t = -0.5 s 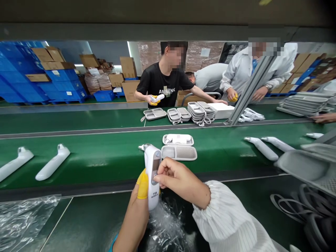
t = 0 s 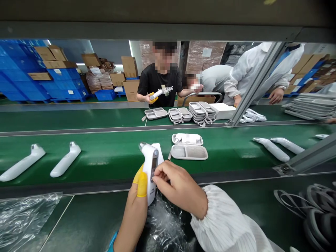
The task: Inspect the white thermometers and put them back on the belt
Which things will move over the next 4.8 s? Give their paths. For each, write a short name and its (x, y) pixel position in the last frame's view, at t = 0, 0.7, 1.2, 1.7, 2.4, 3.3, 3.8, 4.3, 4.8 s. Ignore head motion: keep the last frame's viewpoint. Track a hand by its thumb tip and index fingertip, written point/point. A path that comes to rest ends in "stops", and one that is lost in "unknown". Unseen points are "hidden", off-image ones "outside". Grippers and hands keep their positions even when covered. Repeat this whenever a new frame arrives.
white ear thermometer: (151, 172) (133, 154) (225, 151) stops
white ear thermometer: (66, 160) (66, 160) (101, 153) (156, 173) (153, 175) (134, 158) (142, 157) stops
white ear thermometer: (24, 163) (24, 163) (24, 163) (24, 163) (24, 163) (24, 163) (129, 164) (150, 176) (150, 178)
left hand: (147, 174)/(149, 165) (140, 155)/(134, 153) (110, 152)/(114, 155) (148, 169)/(152, 164) (148, 171)/(151, 164) (132, 152)/(124, 149) (129, 157)/(133, 162) (146, 172)/(149, 164) (147, 174)/(149, 166)
right hand: (157, 177)/(158, 181) (159, 220)/(161, 223) (153, 181)/(151, 182) (152, 179)/(159, 176) (152, 178)/(161, 175) (162, 220)/(162, 220) (149, 177)/(146, 177) (148, 181)/(158, 179) (146, 181)/(160, 178)

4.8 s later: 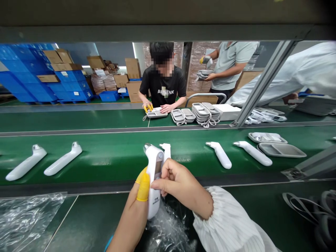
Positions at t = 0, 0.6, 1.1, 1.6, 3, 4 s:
white ear thermometer: (154, 181) (148, 169) (150, 110) stops
white ear thermometer: (64, 160) (64, 160) (64, 160) (108, 155) (149, 178) (209, 155)
white ear thermometer: (27, 163) (27, 163) (27, 163) (27, 163) (27, 163) (115, 152)
left hand: (151, 176)/(153, 168) (140, 167)/(140, 158) (119, 151)/(113, 152) (114, 149)/(119, 152) (147, 171)/(149, 164) (122, 150)/(119, 154)
right hand: (150, 184)/(165, 180) (172, 176)/(171, 180) (166, 217)/(167, 221) (154, 201)/(157, 205) (157, 183)/(158, 187) (158, 196)/(159, 203)

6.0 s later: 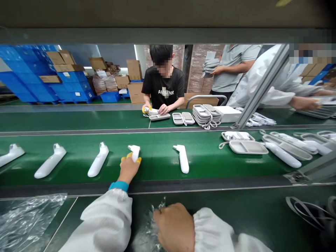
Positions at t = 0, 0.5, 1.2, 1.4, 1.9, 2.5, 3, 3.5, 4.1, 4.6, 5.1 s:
white ear thermometer: (134, 154) (235, 157) stops
white ear thermometer: (98, 160) (110, 163) hidden hidden (158, 178) (135, 153) (189, 96) stops
white ear thermometer: (50, 162) (50, 162) (50, 162) (50, 162) (50, 162) (50, 162) (130, 155) (170, 179) (163, 177) (154, 168) (141, 160)
right hand: (164, 228)/(161, 223) (157, 194)/(156, 197) (155, 183)/(165, 179) (156, 183)/(164, 180) (160, 181)/(161, 184) (164, 228)/(160, 223) (161, 177)/(157, 179) (157, 180)/(165, 177) (157, 178)/(165, 175) (174, 172)/(174, 177) (164, 226)/(165, 228)

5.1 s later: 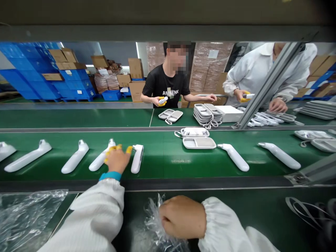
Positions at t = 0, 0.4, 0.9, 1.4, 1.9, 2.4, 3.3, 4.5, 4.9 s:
white ear thermometer: (102, 157) (136, 153) (159, 175) (158, 176) (154, 170) (233, 157) stops
white ear thermometer: (75, 157) (75, 157) (75, 157) (75, 157) (75, 157) (124, 153) (159, 172) (137, 151) (146, 160)
white ear thermometer: (28, 157) (28, 157) (28, 157) (28, 157) (28, 157) (28, 157) (28, 157) (28, 157) (132, 146)
right hand: (163, 223)/(164, 225) (159, 174)/(154, 173) (156, 180)/(165, 175) (155, 180)/(166, 175) (170, 172)/(168, 177) (162, 224)/(163, 228) (159, 177)/(168, 176) (163, 213)/(161, 211) (162, 187)/(160, 193)

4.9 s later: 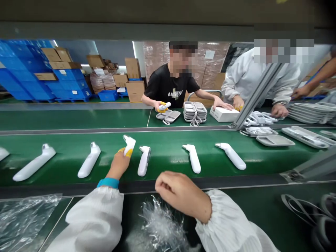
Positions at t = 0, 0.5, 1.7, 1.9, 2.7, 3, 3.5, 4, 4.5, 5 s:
white ear thermometer: (128, 147) hidden (156, 167) (180, 165) (287, 154) stops
white ear thermometer: (89, 160) (89, 160) (89, 160) (89, 160) (158, 172) (163, 174) (164, 173) (204, 164) (239, 156) (239, 156)
white ear thermometer: (35, 163) (35, 163) (35, 163) (35, 163) (35, 163) (35, 163) (35, 163) (35, 163) (135, 149) (170, 173)
left hand: (132, 149)/(130, 149) (154, 170)/(158, 165) (148, 163)/(149, 156) unknown
right hand: (160, 188)/(158, 194) (157, 183)/(167, 179) (175, 174)/(173, 177) (164, 218)/(162, 214) (158, 174)/(161, 174) (158, 180)/(168, 176) (158, 178)/(168, 174) (174, 173)/(172, 177) (163, 213)/(164, 218) (163, 175)/(167, 173)

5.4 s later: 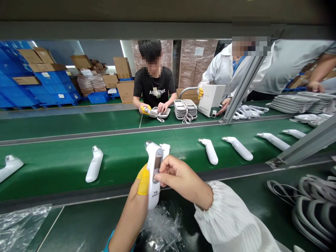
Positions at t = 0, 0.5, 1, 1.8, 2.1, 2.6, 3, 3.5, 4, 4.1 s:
white ear thermometer: (154, 175) (152, 174) (137, 159) hidden hidden (194, 154) stops
white ear thermometer: (94, 165) (94, 165) (94, 165) (146, 166) (154, 174) (156, 174) (150, 168) (128, 157) (136, 162) (136, 162)
white ear thermometer: (9, 168) (9, 168) (9, 168) (9, 168) (9, 168) (9, 168) (9, 168) (9, 168) (113, 157) (124, 163)
left hand: (151, 171)/(153, 162) (147, 170)/(150, 162) (138, 158)/(140, 153) (143, 160)/(148, 154) (149, 169)/(153, 160) (150, 173)/(151, 162) (148, 170)/(148, 159) (131, 158)/(126, 156) (117, 154)/(121, 159) (125, 155)/(133, 161)
right hand: (154, 179)/(162, 175) (156, 173)/(160, 172) (167, 184)/(165, 186) (155, 174)/(152, 173) (153, 180)/(163, 175) (151, 181)/(165, 175) (159, 175)/(159, 180) (156, 225)/(156, 223) (153, 181)/(148, 182) (153, 178)/(147, 176)

